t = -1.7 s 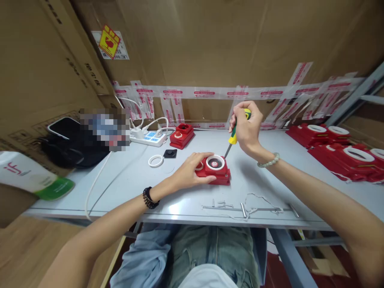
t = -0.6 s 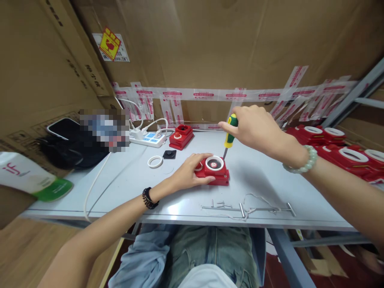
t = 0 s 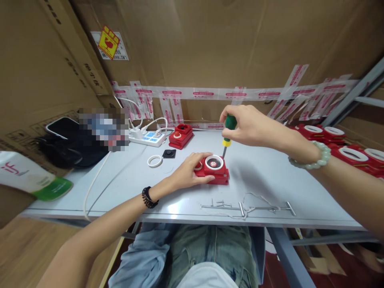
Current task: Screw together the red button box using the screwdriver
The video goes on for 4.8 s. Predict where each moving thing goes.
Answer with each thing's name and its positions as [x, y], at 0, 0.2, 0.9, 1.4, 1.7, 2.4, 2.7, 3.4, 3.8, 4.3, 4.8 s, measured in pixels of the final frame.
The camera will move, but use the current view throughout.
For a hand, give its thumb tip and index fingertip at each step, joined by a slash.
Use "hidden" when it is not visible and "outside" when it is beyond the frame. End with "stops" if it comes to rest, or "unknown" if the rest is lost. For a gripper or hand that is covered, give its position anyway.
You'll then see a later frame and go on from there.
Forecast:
green and yellow screwdriver: [228, 136] [229, 136] [229, 135] [230, 132] [239, 125] [224, 170] [223, 170] [240, 148] [238, 147] [230, 151] [232, 150]
left hand: [214, 178]/[213, 156] [214, 179]/[213, 156] [214, 179]/[213, 156] [213, 179]/[212, 155] [213, 179]/[212, 156] [219, 199]/[215, 194] [218, 199]/[215, 194] [212, 179]/[216, 160] [213, 179]/[217, 160] stops
right hand: [225, 132]/[224, 127] [224, 133]/[223, 120] [224, 133]/[228, 114] [224, 132]/[229, 116] [229, 127]/[238, 107] [221, 171]/[221, 154] [219, 171]/[220, 155] [231, 149]/[242, 133] [230, 146]/[244, 132] [217, 144]/[229, 135] [225, 152]/[233, 144]

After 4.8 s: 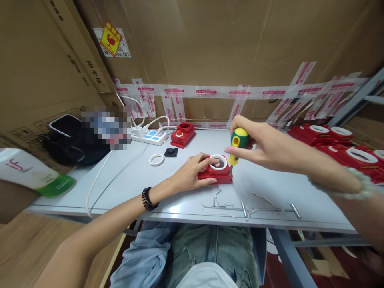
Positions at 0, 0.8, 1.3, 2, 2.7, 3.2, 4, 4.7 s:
right hand: [229, 151]/[237, 143] [239, 143]/[247, 139] [233, 147]/[232, 135] [231, 145]/[226, 138] [229, 151]/[228, 138] [235, 146]/[230, 138] [228, 146]/[226, 123] [235, 146]/[225, 128]

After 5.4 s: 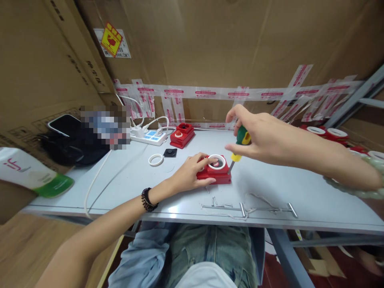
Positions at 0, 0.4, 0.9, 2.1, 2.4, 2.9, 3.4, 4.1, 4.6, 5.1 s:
green and yellow screwdriver: [240, 148] [239, 148] [241, 146] [247, 155] [248, 155] [251, 153] [253, 153] [254, 154] [255, 153] [245, 141]
left hand: [216, 181]/[218, 161] [216, 181]/[218, 161] [216, 181]/[218, 161] [206, 192]/[208, 190] [212, 192]/[212, 193] [222, 214]/[224, 192] [225, 210]/[221, 198] [221, 217]/[224, 197] [218, 209]/[222, 202] [205, 184]/[203, 156]
right hand: [234, 146]/[227, 126] [232, 145]/[229, 134] [236, 143]/[231, 123] [243, 153]/[236, 132] [243, 153]/[237, 131] [245, 151]/[241, 128] [246, 152]/[242, 129] [246, 151]/[244, 129] [244, 152]/[243, 129] [235, 131]/[239, 119]

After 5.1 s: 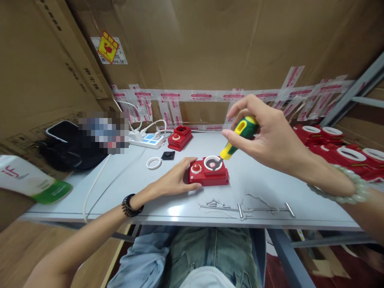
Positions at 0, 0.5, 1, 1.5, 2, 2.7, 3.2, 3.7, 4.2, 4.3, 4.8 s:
green and yellow screwdriver: [236, 142] [213, 141] [213, 141] [213, 141] [212, 141] [199, 145] [202, 143] stops
red button box with white ring: [209, 171] [220, 173] stops
left hand: [202, 185]/[199, 158] [218, 192]/[209, 168] [218, 192]/[208, 171] [217, 192]/[208, 171] [217, 192]/[207, 172] [216, 191]/[205, 174] [217, 186]/[208, 173] stops
right hand: [226, 133]/[230, 121] [209, 132]/[210, 127] [208, 131]/[208, 126] [208, 131]/[208, 124] [208, 131]/[208, 124] [192, 140]/[191, 135] [194, 138]/[198, 132] [198, 141]/[197, 134] [200, 139]/[197, 132] [202, 138]/[194, 129] [201, 141]/[195, 130]

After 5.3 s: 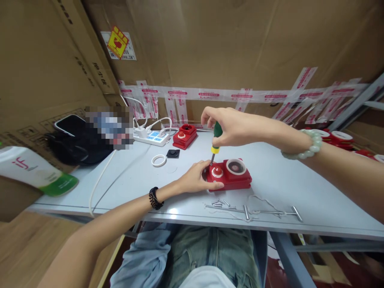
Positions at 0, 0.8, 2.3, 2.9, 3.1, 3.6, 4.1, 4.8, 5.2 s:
green and yellow screwdriver: [217, 142] [217, 140] [218, 138] [224, 128] [240, 111] [246, 117] [237, 126] [223, 154] [223, 155]
left hand: [226, 186]/[216, 173] [225, 186]/[215, 173] [225, 185]/[217, 169] [212, 160]/[211, 160] [223, 179]/[221, 178] [233, 202]/[226, 200] [216, 184]/[215, 178] [224, 188]/[221, 168] [224, 189]/[220, 169]
right hand: [215, 141]/[205, 129] [214, 139]/[211, 129] [219, 136]/[213, 124] [224, 126]/[217, 110] [231, 103]/[236, 88] [238, 107]/[243, 93] [229, 118]/[231, 110] [217, 148]/[219, 142] [212, 148]/[224, 143]

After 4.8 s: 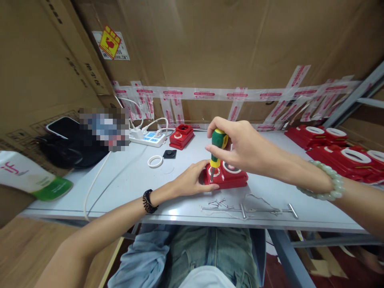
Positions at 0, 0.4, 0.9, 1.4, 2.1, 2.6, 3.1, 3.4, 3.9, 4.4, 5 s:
green and yellow screwdriver: [216, 154] [216, 155] [211, 162] [216, 160] [215, 160] [218, 158] [215, 158] [215, 157] [217, 158] [212, 156] [216, 156]
right hand: [210, 148]/[212, 142] [205, 148]/[218, 143] [208, 159]/[206, 157] [216, 156]/[206, 146] [214, 161]/[197, 146] [210, 153]/[204, 137] [215, 156]/[201, 144] [211, 150]/[200, 138] [215, 157]/[201, 141] [211, 154]/[204, 146] [216, 156]/[204, 141]

